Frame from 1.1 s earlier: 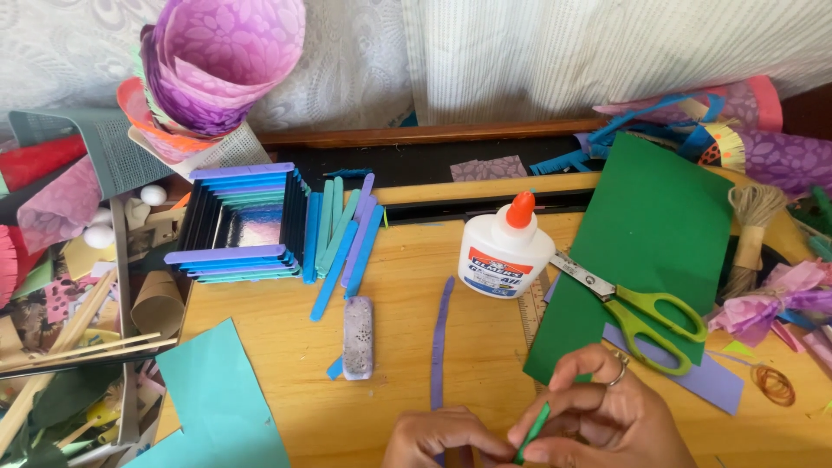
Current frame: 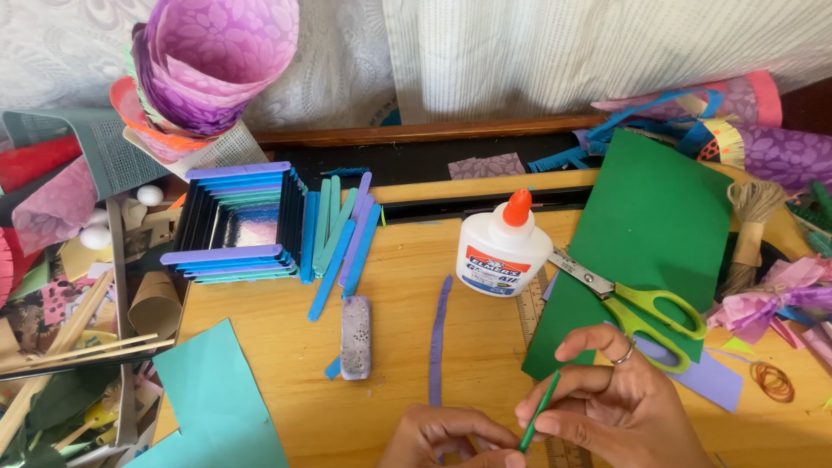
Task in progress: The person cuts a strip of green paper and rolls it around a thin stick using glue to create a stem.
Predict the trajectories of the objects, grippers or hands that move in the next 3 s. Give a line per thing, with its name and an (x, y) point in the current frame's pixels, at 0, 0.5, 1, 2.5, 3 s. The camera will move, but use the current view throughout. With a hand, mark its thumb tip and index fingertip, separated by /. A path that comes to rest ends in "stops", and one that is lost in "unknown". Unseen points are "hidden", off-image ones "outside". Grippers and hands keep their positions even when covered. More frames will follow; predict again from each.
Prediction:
thin rolled green paper stem: (539, 411) (532, 407) (537, 415) (505, 405) (506, 382)
left hand: (522, 460)/(520, 451) (517, 456)/(502, 453) unknown
right hand: (547, 423)/(561, 359) (534, 437)/(540, 367) (530, 447)/(535, 379) (547, 407)/(537, 356) (552, 381)/(532, 343)

